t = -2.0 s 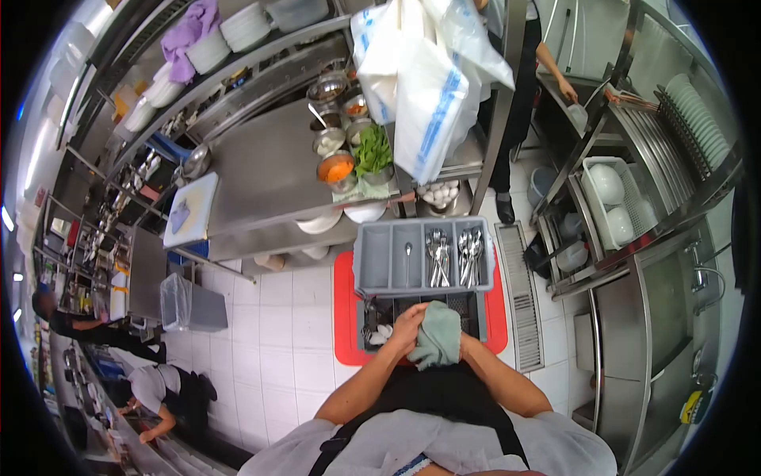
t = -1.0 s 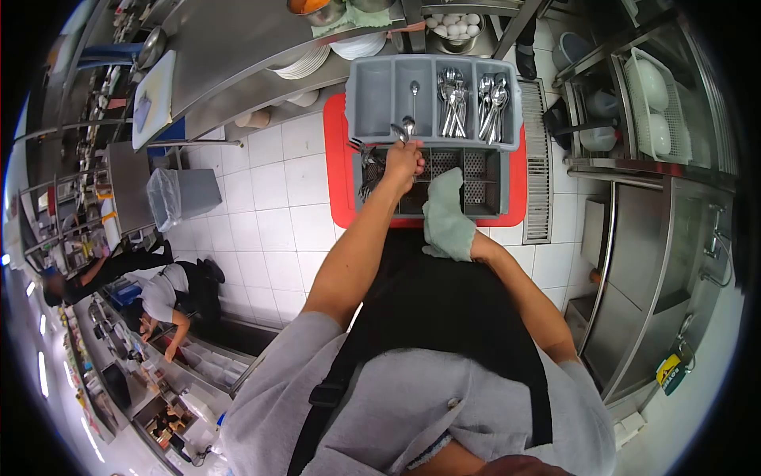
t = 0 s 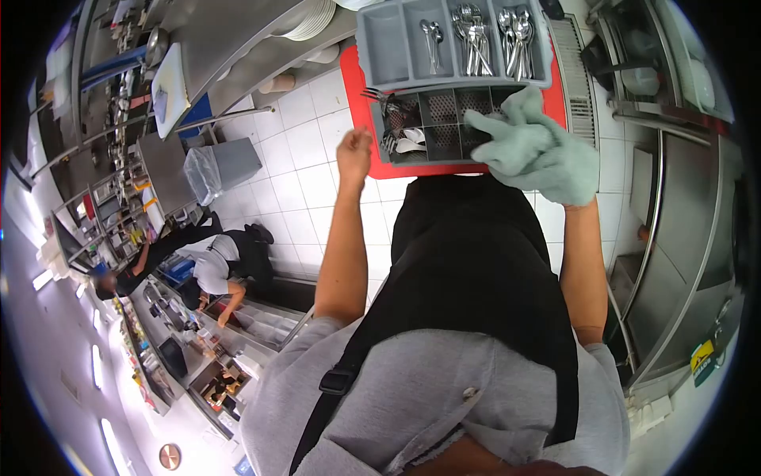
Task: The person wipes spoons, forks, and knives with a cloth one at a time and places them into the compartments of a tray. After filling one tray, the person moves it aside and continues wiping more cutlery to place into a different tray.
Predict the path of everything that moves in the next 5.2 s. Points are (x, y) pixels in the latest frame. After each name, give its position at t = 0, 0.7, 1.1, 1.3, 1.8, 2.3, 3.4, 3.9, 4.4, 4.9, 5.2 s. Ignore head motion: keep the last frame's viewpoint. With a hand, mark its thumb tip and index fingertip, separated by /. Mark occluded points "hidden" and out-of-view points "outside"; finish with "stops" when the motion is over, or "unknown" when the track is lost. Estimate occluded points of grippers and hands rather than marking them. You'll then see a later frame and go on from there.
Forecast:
green cloth: (535, 149) (494, 142) (464, 130) (493, 118) (526, 114) (527, 115) (541, 87) (518, 93) (471, 131) (458, 146) (449, 163)
bunch of metal forks and a spoon: hidden (367, 129) (437, 89) (477, 156) (498, 130) (489, 105) (460, 97) (424, 94) (459, 114) (422, 91) (411, 82)
left hand: (369, 130)/(366, 127) (354, 129)/(353, 123) (450, 104)/(436, 78) (478, 121)/(440, 92) (485, 148)/(477, 155) (480, 149)/(482, 165) (459, 146)/(460, 154) (439, 144)/(445, 157) (437, 133)/(451, 142) (430, 90)/(444, 91) (415, 76)/(424, 76)
right hand: (525, 162)/(532, 120) (483, 144)/(479, 129) (439, 109)/(434, 92) (487, 92)/(477, 81) (525, 91)/(527, 77) (526, 95)/(530, 73) (545, 46)/(530, 29) (525, 62)/(507, 49) (465, 107)/(460, 107) (447, 130)/(446, 123) (447, 177)/(447, 154)

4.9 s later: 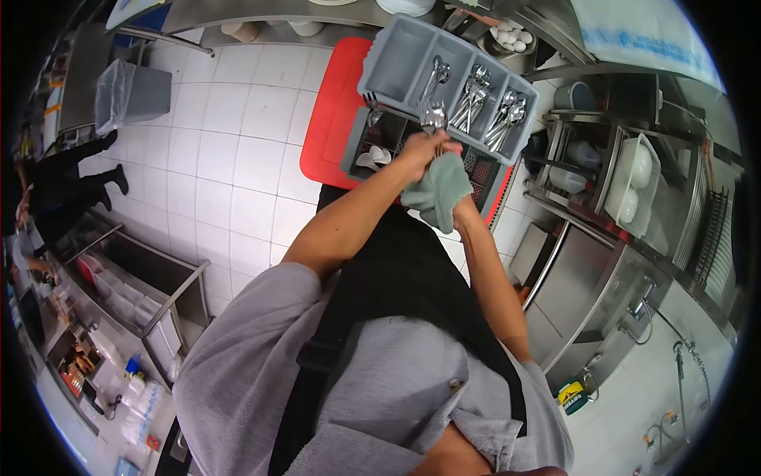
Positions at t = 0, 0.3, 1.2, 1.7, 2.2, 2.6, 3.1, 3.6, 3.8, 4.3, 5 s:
green cloth: (440, 190) (432, 204) (450, 219) (458, 210) (482, 176) (502, 191) (486, 193) (503, 198) (503, 195) (509, 189) (465, 191)
bunch of metal forks and a spoon: (434, 129) (417, 110) (406, 60) stops
pair of round metal serving spoons: hidden hidden hidden (380, 119) (439, 164) (483, 178) (455, 209) (488, 178) (478, 179) (468, 208) (467, 179)
left hand: (442, 131)/(450, 138) (425, 108)/(432, 112) (403, 47)/(395, 48) (384, 124)/(379, 113) (455, 139)/(463, 136) (475, 198)/(466, 203) (452, 217)/(440, 222) (477, 203)/(474, 203) (470, 204)/(466, 205) (472, 221)/(461, 225) (450, 204)/(439, 201)
right hand: (441, 174)/(436, 165) (429, 217)/(428, 194) (457, 241)/(462, 217) (459, 212)/(458, 198) (469, 171)/(475, 154) (506, 167)/(512, 156) (479, 192)/(494, 175) (505, 183)/(513, 171) (499, 184)/(509, 171) (501, 190)/(510, 171) (461, 182)/(458, 175)

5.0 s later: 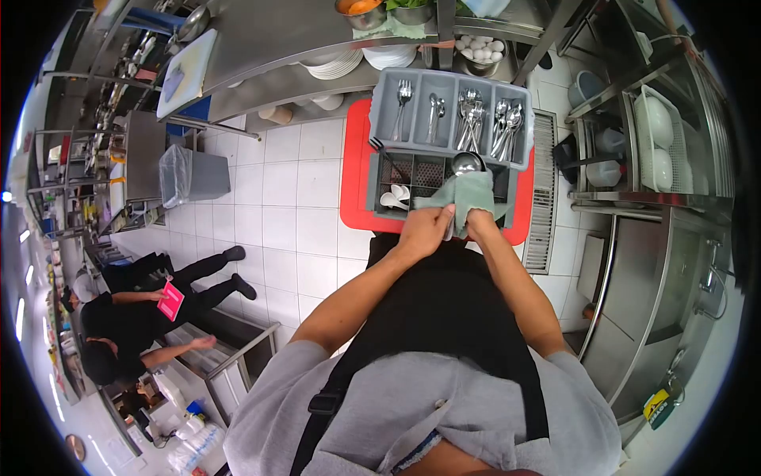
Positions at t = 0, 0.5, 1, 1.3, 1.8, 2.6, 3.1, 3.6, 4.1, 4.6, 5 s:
green cloth: (466, 196) (444, 199) (470, 222) (495, 216) (476, 183) (518, 178) (454, 217) (448, 214) (477, 210) (466, 211) (473, 217)
pair of round metal serving spoons: (463, 184) (423, 161) (394, 113) stops
large metal fork: (382, 150) (382, 150) (382, 150) (382, 150) (410, 147) (480, 188) (448, 208) (410, 126) (408, 104) stops
left hand: (447, 208)/(442, 210) (429, 154)/(434, 162) (405, 115)/(405, 120) (397, 104)/(391, 108) (420, 137)/(420, 133) (454, 222)/(455, 236) (435, 176)/(433, 184) (415, 135)/(423, 139) (396, 169)/(393, 164) (389, 196)/(390, 191) (393, 193)/(393, 182)
right hand: (458, 188)/(456, 184) (437, 189)/(434, 184) (476, 235)/(486, 213) (493, 217)/(508, 204) (459, 192)/(458, 175) (532, 155)/(527, 151) (442, 209)/(441, 208) (444, 215)/(442, 210) (475, 219)/(476, 196) (458, 214)/(458, 193) (470, 207)/(465, 191)

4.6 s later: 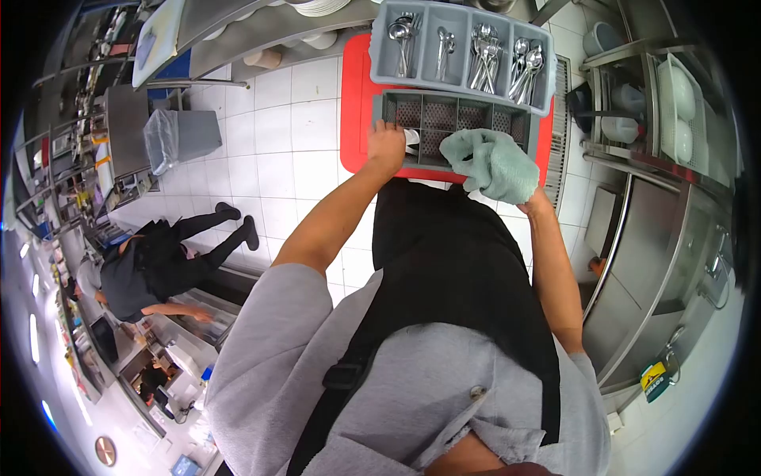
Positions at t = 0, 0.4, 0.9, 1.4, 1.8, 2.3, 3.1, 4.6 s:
green cloth: (492, 163) (501, 171) (504, 174) (489, 169) (479, 142) (485, 130) (505, 124) (498, 128)
bunch of white soup spoons: (410, 139) (410, 139) (407, 138) (407, 138) (433, 143) (462, 140) (479, 123) (466, 98)
left hand: (396, 140)/(397, 133) (401, 136)/(401, 123) (406, 151)/(395, 142) (410, 144)/(403, 136) (439, 146)/(441, 142) (462, 129)/(457, 144) (481, 130)/(472, 134) (469, 125)/(463, 125)
right hand: (483, 166)/(482, 140) (497, 158)/(493, 140) (498, 170)/(491, 156) (489, 170)/(478, 166) (460, 148)/(457, 132) (476, 124)/(474, 109) (500, 110)/(497, 101) (485, 117)/(482, 111)

